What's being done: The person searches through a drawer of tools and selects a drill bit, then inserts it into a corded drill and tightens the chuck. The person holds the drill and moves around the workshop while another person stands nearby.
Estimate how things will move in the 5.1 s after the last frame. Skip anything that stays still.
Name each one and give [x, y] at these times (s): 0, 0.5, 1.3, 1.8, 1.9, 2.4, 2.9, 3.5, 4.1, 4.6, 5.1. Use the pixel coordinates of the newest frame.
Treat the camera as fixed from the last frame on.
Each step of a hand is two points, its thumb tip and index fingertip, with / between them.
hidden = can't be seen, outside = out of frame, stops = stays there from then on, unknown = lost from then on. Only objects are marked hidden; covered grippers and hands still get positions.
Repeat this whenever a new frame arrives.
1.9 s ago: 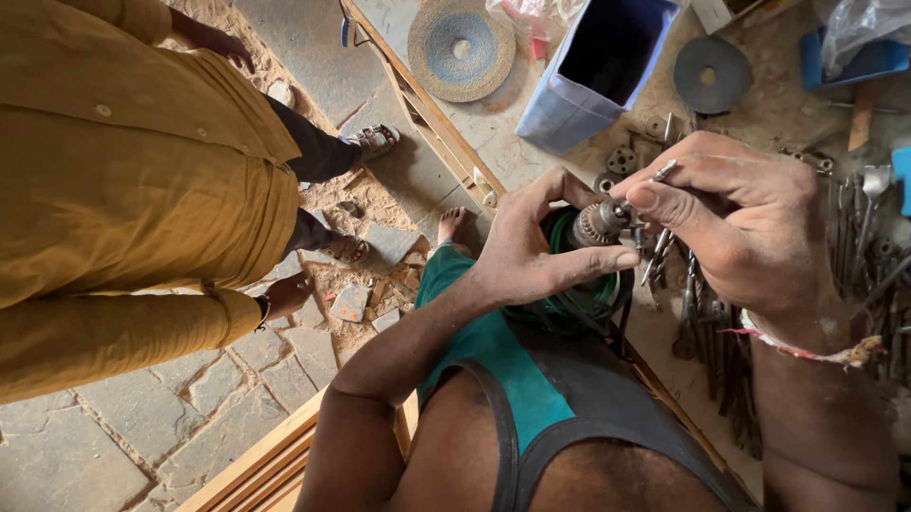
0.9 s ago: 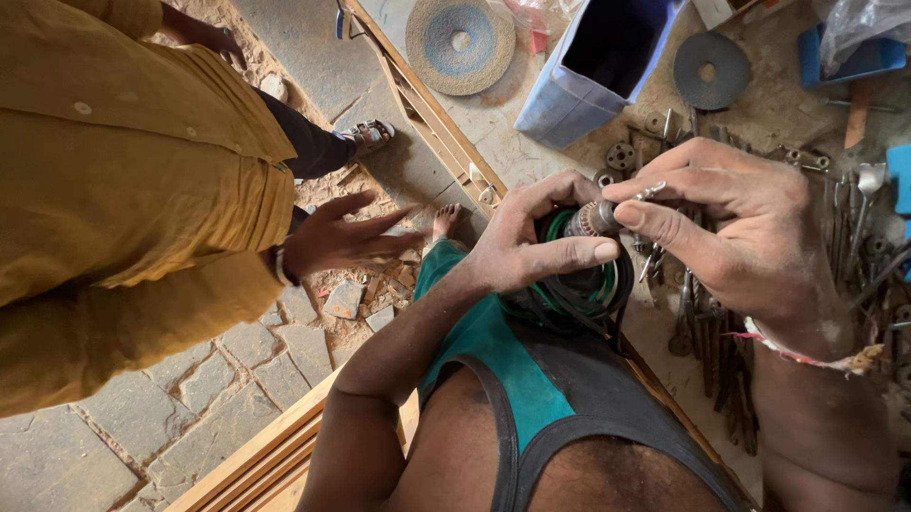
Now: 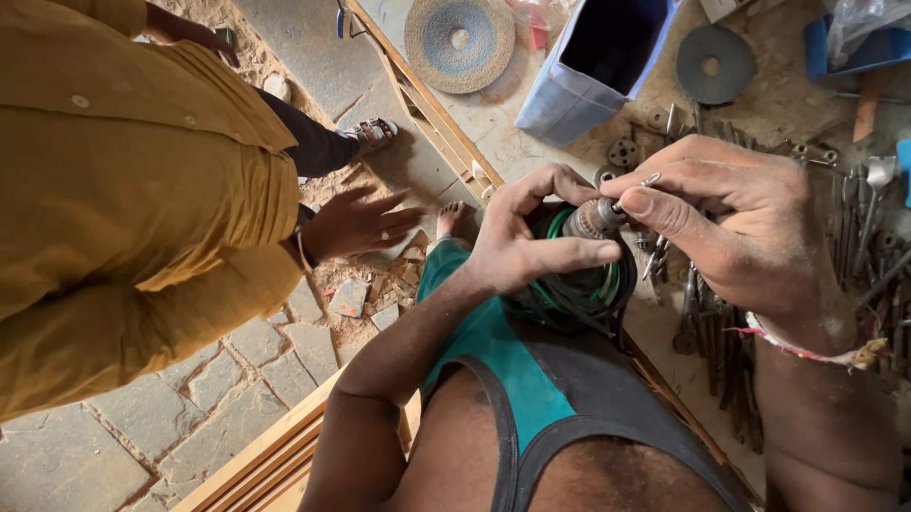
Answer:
steel drill bit: [645, 183] [650, 191] [631, 177] [612, 169] [611, 170] [620, 175] [617, 173] [628, 169] [630, 194] [635, 198] [625, 189]
metal chuck key: [655, 257] [674, 234] [675, 218] [615, 217] [610, 214] [674, 216] [637, 240] [617, 219] [649, 262] [649, 273] [643, 253]
left hand: [609, 257]/[587, 215] [604, 253]/[594, 217] [604, 231]/[600, 176] [601, 228]/[578, 175] [602, 231]/[577, 178] [597, 240]/[594, 181] [577, 225]/[597, 183] [592, 227]/[606, 184] [623, 290]/[613, 194] [627, 311]/[615, 205] [596, 236]/[597, 195]
right hand: [629, 200]/[621, 189] [598, 229]/[629, 204] [586, 219]/[618, 199] [625, 226]/[615, 211] [638, 231]/[631, 218] [706, 242]/[693, 193] [632, 251]/[654, 225] [604, 232]/[628, 213] [591, 243]/[687, 177] [600, 278]/[724, 179] [608, 238]/[657, 219]

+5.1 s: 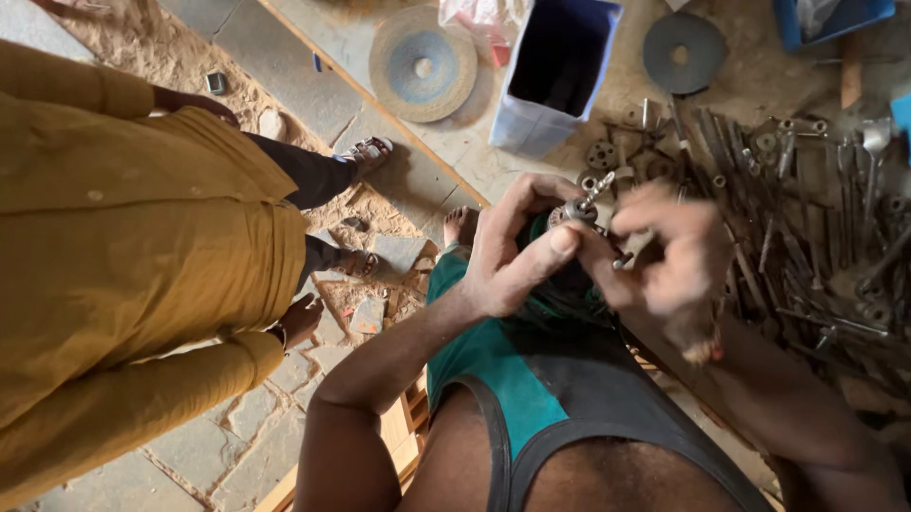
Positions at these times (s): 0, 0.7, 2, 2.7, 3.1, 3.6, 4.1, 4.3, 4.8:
corded drill wrapped in green cable: [561, 277] [561, 265] hidden hidden hidden [526, 306] [531, 292] [529, 294] [524, 296]
steel drill bit: [599, 188] [592, 178] hidden hidden hidden [588, 239] [603, 228] [599, 227] [588, 205]
metal chuck key: [621, 253] [621, 219] hidden hidden hidden hidden hidden hidden hidden
left hand: [572, 239]/[575, 196] [563, 240]/[566, 192] [549, 307]/[558, 223] [537, 282]/[541, 246] [567, 322]/[576, 253] [562, 327]/[574, 257] [574, 316]/[586, 247] [565, 322]/[575, 267] [551, 276]/[567, 238]
right hand: [584, 240]/[630, 216] [620, 235]/[649, 206] [500, 251]/[520, 236] [505, 280]/[524, 271] [511, 292]/[502, 252] [517, 313]/[503, 262] [543, 281]/[538, 254] [541, 290]/[534, 258] [540, 285]/[558, 260]

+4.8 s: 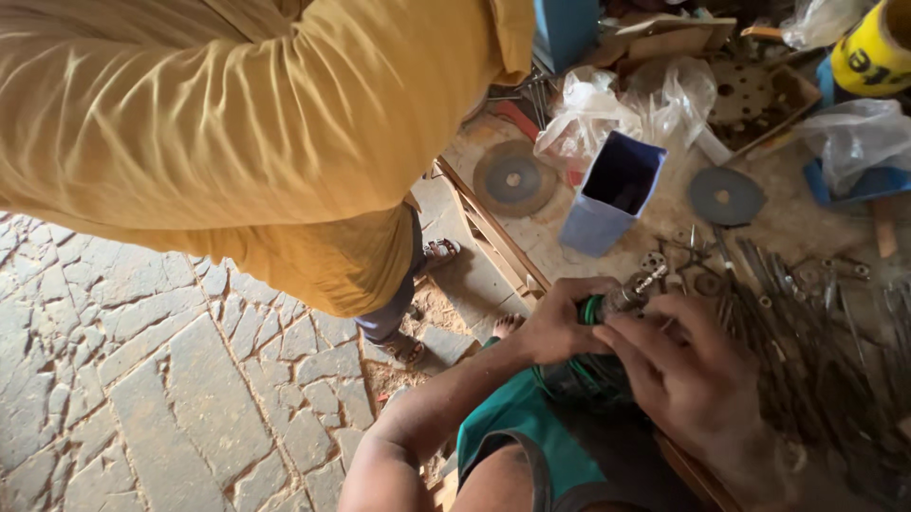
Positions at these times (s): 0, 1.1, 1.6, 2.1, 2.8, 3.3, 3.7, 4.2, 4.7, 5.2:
corded drill wrapped in green cable: [591, 363] [520, 370] [513, 387] [480, 382] [414, 357] [414, 368] [400, 367] [398, 350] [382, 281] [411, 207]
steel drill bit: [649, 280] [493, 271] [450, 287] [394, 307] [303, 337] [300, 354] [298, 367] [298, 333] [300, 261] hidden
left hand: [617, 345]/[631, 310] [524, 349]/[530, 326] [490, 341]/[488, 327] [469, 386]/[461, 344] [371, 364]/[379, 341] [360, 381]/[369, 355] [346, 383]/[357, 356] [356, 359]/[363, 338] [345, 281]/[358, 269] [369, 204]/[387, 200]
right hand: [600, 337]/[616, 313] [560, 398]/[545, 317] [518, 399]/[512, 350] [492, 391]/[481, 347] [511, 320]/[513, 308] [510, 353]/[509, 338] [573, 293]/[577, 297] [539, 264]/[541, 269] [442, 217]/[449, 225] [453, 166]/[465, 168]

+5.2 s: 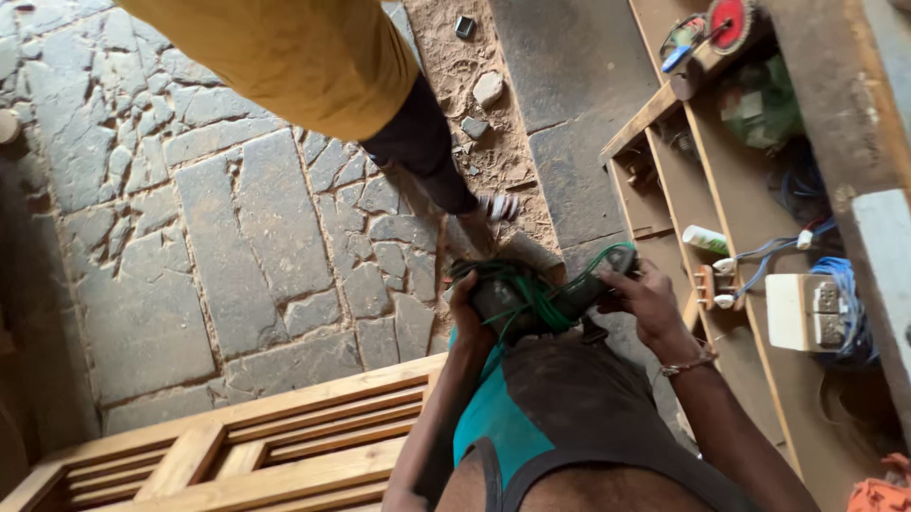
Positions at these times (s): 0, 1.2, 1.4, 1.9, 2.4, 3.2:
corded drill wrapped in green cable: [530, 302] [555, 231] [531, 203] [560, 151] [561, 139] [536, 91]
steel drill bit: hidden [463, 129] [498, 92] [541, 15] [534, 10] outside
left hand: [472, 276]/[492, 267] [468, 189]/[487, 171] [494, 158]/[512, 143] [535, 96]/[555, 90] [535, 86]/[556, 76] [500, 39]/[512, 28]
right hand: [605, 274]/[612, 268] [696, 216]/[691, 207] [748, 199]/[741, 190] outside outside [734, 112]/[740, 132]

